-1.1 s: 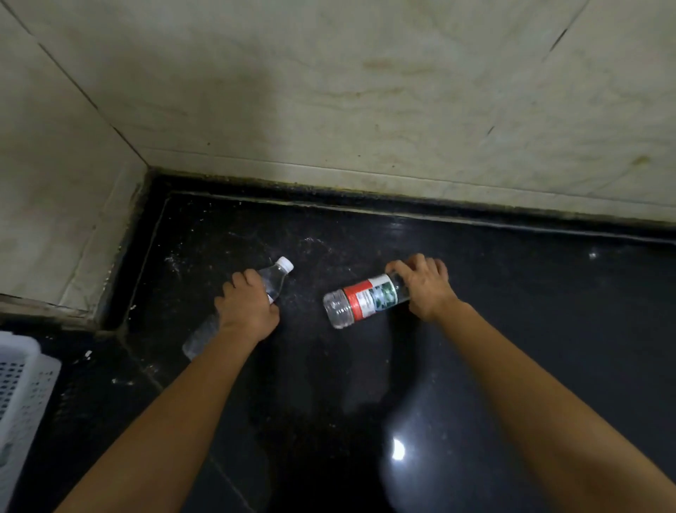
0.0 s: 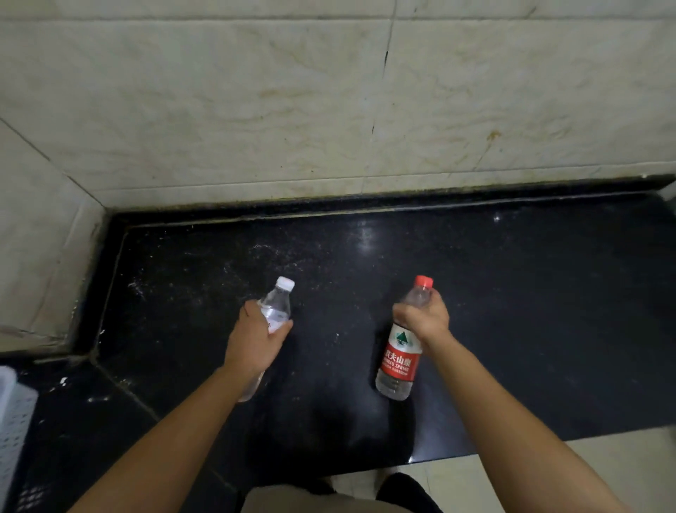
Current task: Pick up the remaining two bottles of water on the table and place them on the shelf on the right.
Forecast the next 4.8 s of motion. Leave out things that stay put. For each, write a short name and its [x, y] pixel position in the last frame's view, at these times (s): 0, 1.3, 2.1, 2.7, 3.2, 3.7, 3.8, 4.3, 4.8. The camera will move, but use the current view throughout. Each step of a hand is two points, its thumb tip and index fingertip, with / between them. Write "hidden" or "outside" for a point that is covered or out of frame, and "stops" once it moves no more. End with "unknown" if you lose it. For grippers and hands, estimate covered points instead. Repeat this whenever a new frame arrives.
clear water bottle with white cap: [264, 338] outside outside outside outside outside outside outside outside
water bottle with red cap and red label: [406, 341] outside outside outside outside outside outside outside outside
left hand: [290, 322]/[261, 309] outside outside outside outside outside outside outside outside
right hand: [393, 311]/[415, 291] outside outside outside outside outside outside outside outside

